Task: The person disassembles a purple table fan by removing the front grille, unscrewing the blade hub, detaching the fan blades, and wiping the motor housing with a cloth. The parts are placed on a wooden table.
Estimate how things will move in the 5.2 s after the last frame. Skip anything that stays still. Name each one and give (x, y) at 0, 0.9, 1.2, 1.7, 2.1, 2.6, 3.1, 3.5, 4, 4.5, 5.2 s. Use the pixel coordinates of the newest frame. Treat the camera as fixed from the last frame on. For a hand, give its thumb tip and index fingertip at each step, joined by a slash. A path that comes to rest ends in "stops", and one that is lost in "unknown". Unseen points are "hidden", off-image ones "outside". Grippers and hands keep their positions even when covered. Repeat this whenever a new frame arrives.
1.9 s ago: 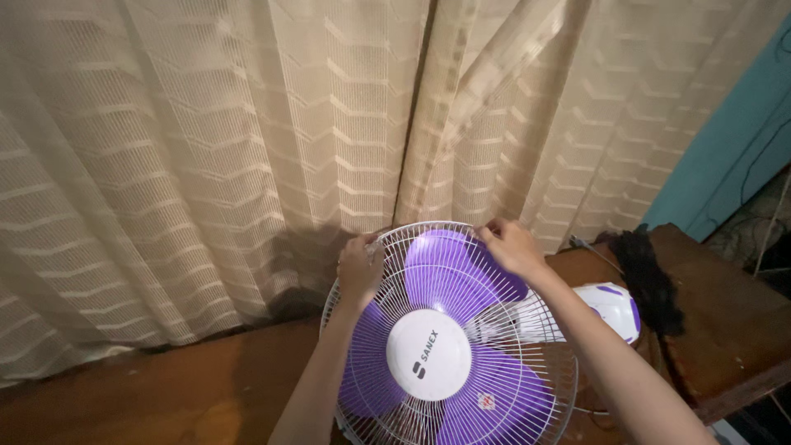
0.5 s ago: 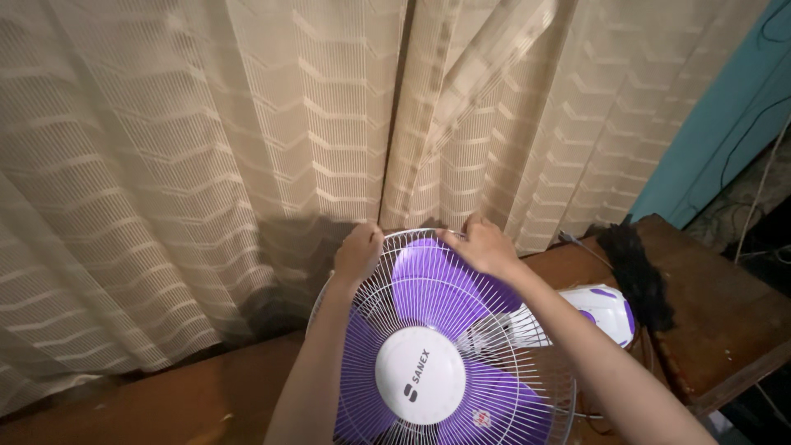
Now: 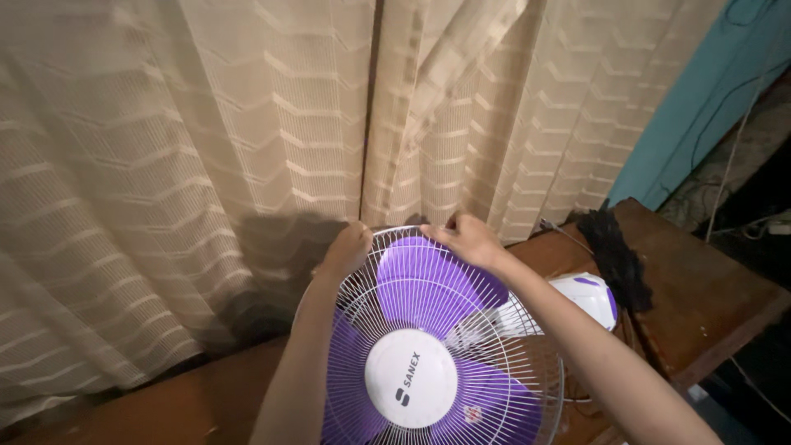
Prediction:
white plastic rim ring: (428, 352) (428, 346) (423, 344) (421, 341) (420, 342) (406, 355) (207, 421) outside outside outside outside
white wire front grille: (412, 376) (421, 371) (417, 371) (412, 369) (406, 365) (393, 361) (393, 361) (393, 361) (393, 361) (393, 361) (376, 368)
left hand: (366, 230)/(364, 239) (515, 224)/(502, 233) (515, 221)/(503, 232) (529, 221)/(509, 235) (509, 211)/(497, 215) (412, 317)/(386, 302) outside/(76, 403) outside outside outside (282, 415)/(258, 418)
right hand: (421, 226)/(449, 235) (508, 246)/(511, 253) (508, 245)/(512, 256) (523, 251)/(528, 249) (507, 279)/(528, 269) (501, 284)/(500, 275) (293, 437)/(279, 392) outside outside outside (497, 351)/(524, 314)

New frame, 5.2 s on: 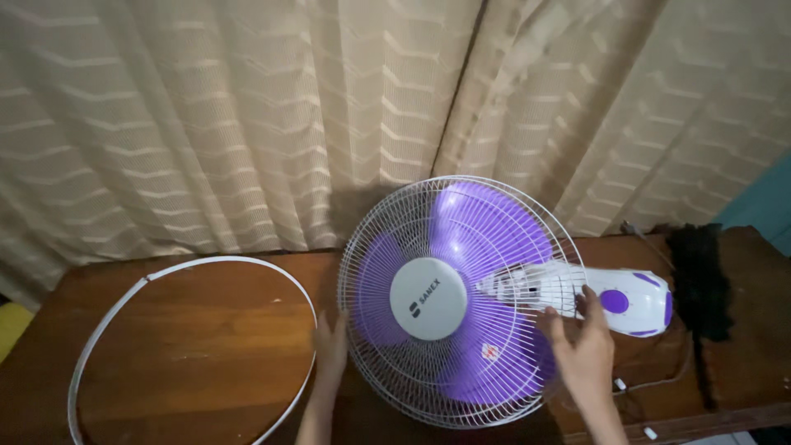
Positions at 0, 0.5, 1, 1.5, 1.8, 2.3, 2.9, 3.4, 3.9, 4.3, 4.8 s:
white wire front grille: (430, 298) (421, 298) (350, 322) (187, 396) (177, 377) (199, 363) (209, 354) (228, 353) stops
purple three-blade fan propeller: (445, 294) (445, 294) (445, 294) (445, 294) (445, 294) (445, 294) (445, 294) (445, 294) (486, 289) (485, 298) (476, 298)
left hand: (343, 313)/(323, 310) (354, 315)/(349, 310) (256, 330)/(285, 320) outside/(23, 426) outside outside outside (294, 361)/(271, 319) (460, 288)/(455, 260) (455, 302)/(457, 305) (448, 297)/(454, 302)
right hand: (550, 311)/(590, 288) (542, 303)/(558, 282) (457, 357)/(480, 299) outside (249, 421)/(236, 422) (278, 396)/(274, 394) (308, 382)/(286, 371) (428, 345)/(433, 310) (509, 342)/(524, 293) (502, 315)/(519, 305) (458, 297)/(494, 305)

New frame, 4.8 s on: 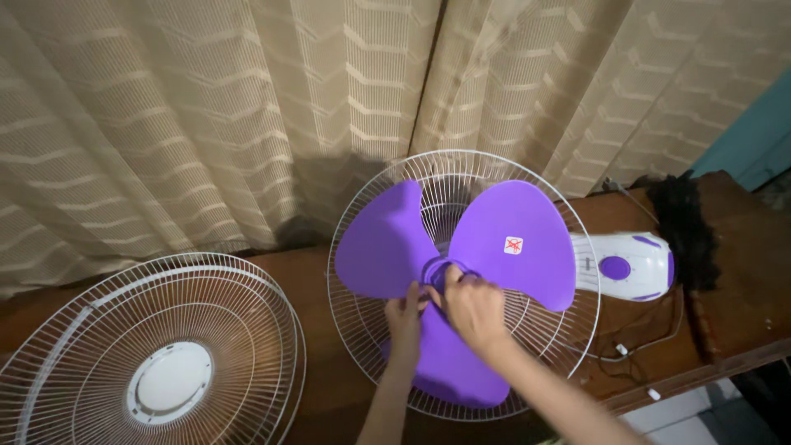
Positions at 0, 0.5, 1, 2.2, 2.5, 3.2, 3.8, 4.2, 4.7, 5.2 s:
purple three-blade fan propeller: (444, 279) (446, 275) (452, 282) (460, 283) (464, 279) (460, 280) (460, 283) (456, 280) stops
purple hub cap nut: (445, 279) (446, 275) (449, 281) (458, 282) (462, 278) (461, 281) (455, 281) stops
left hand: (414, 284)/(421, 288) (420, 279)/(425, 282) (428, 287)/(433, 288) (442, 297)/(447, 254) (443, 294)/(444, 265) (436, 293)/(436, 266) (435, 293)/(434, 268) (435, 295)/(433, 271) (435, 294)/(432, 277) (435, 291)/(433, 268)
right hand: (424, 287)/(462, 291) (437, 298)/(469, 276) (445, 293)/(465, 280) (464, 304)/(458, 275) (445, 288)/(474, 271) (451, 308)/(480, 285) (461, 312)/(446, 267) (449, 300)/(460, 277) (462, 306)/(472, 275) (472, 308)/(469, 275)

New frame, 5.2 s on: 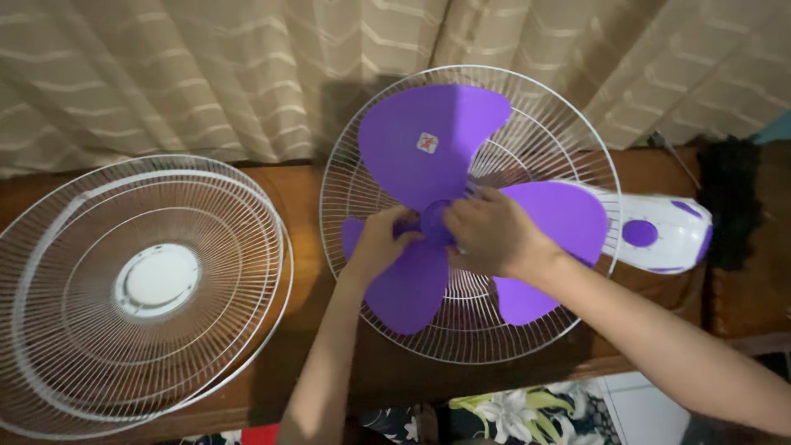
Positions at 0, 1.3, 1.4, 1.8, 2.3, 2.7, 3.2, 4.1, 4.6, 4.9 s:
purple three-blade fan propeller: (442, 222) (420, 220) (419, 218) (417, 217) (418, 215) (419, 216) (420, 214) (419, 216) (418, 217) (410, 212)
purple hub cap nut: (440, 222) (421, 220) (421, 218) (422, 214) (421, 214) (421, 215) (421, 214) (420, 213) (418, 216) (402, 213)
left hand: (420, 234)/(422, 210) (393, 232)/(393, 212) (393, 233)/(391, 212) (407, 247)/(377, 199) (412, 244)/(393, 204) (414, 243)/(392, 207) (410, 240)/(391, 208) (416, 239)/(397, 204) (405, 231)/(400, 201) (392, 233)/(386, 201)
right hand: (452, 257)/(455, 221) (423, 254)/(421, 202) (436, 246)/(434, 205) (440, 240)/(434, 200) (429, 241)/(426, 206) (432, 246)/(437, 217) (425, 248)/(434, 210) (424, 237)/(431, 218) (418, 243)/(417, 202) (401, 248)/(401, 233)

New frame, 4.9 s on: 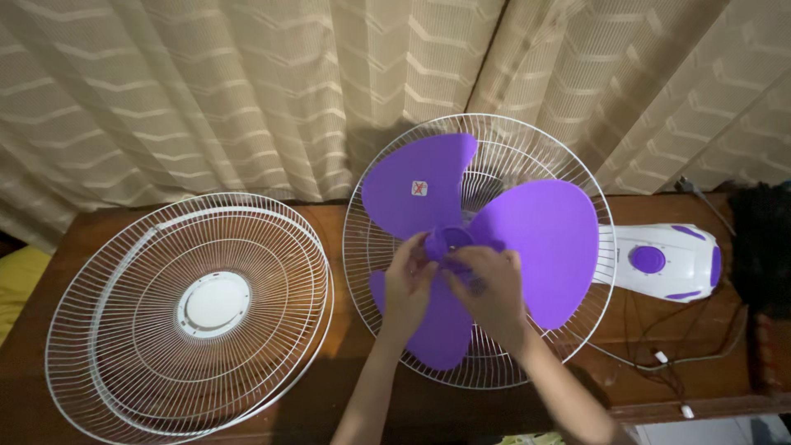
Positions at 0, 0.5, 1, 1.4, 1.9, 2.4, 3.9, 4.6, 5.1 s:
purple three-blade fan propeller: (454, 245) (454, 245) (454, 245) (454, 245) (454, 245) (457, 247) (473, 241) (472, 242) (469, 250)
purple hub cap nut: (438, 246) (350, 275) (272, 318) (282, 330) stops
left hand: (438, 262)/(432, 232) (339, 291)/(335, 274) (256, 337)/(248, 327) (261, 346)/(250, 338) (281, 304)/(261, 290) (428, 249)/(419, 244) (467, 240)/(463, 221) (466, 254)/(458, 229) (467, 261)/(461, 244)
right hand: (446, 277)/(446, 262) (359, 300)/(355, 286) (264, 344)/(259, 330) (275, 349)/(271, 344) (306, 322)/(306, 305) (476, 290)/(495, 281) (465, 245)/(497, 250) (471, 250)/(505, 251) (467, 259)/(498, 248)

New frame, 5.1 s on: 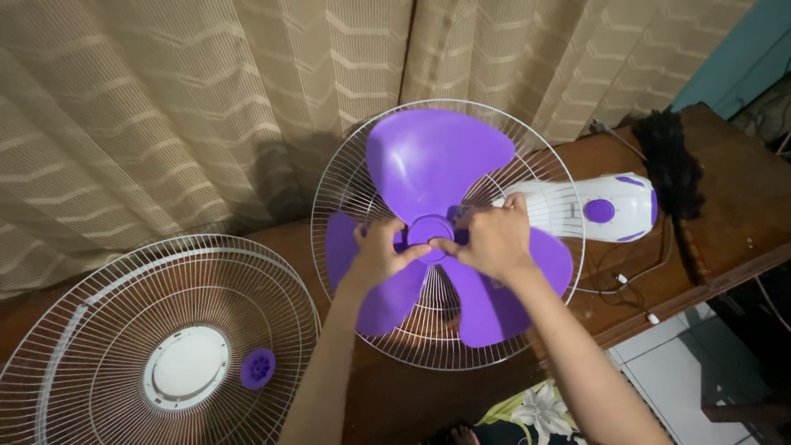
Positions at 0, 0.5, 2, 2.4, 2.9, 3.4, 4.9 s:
purple three-blade fan propeller: (430, 239) (434, 243) (436, 247) (439, 249) (440, 254) (441, 253) (421, 253)
left hand: (431, 249)/(420, 234) (431, 253)/(418, 257) (439, 252)/(425, 231) (439, 254)/(428, 236) (427, 243)/(425, 249) (428, 241)/(422, 232) (402, 246)/(396, 242)
right hand: (432, 248)/(457, 229) (449, 247)/(449, 205) (442, 250)/(468, 231) (441, 251)/(458, 220) (452, 357)/(441, 348) (448, 292)/(461, 270) (448, 270)/(452, 272)

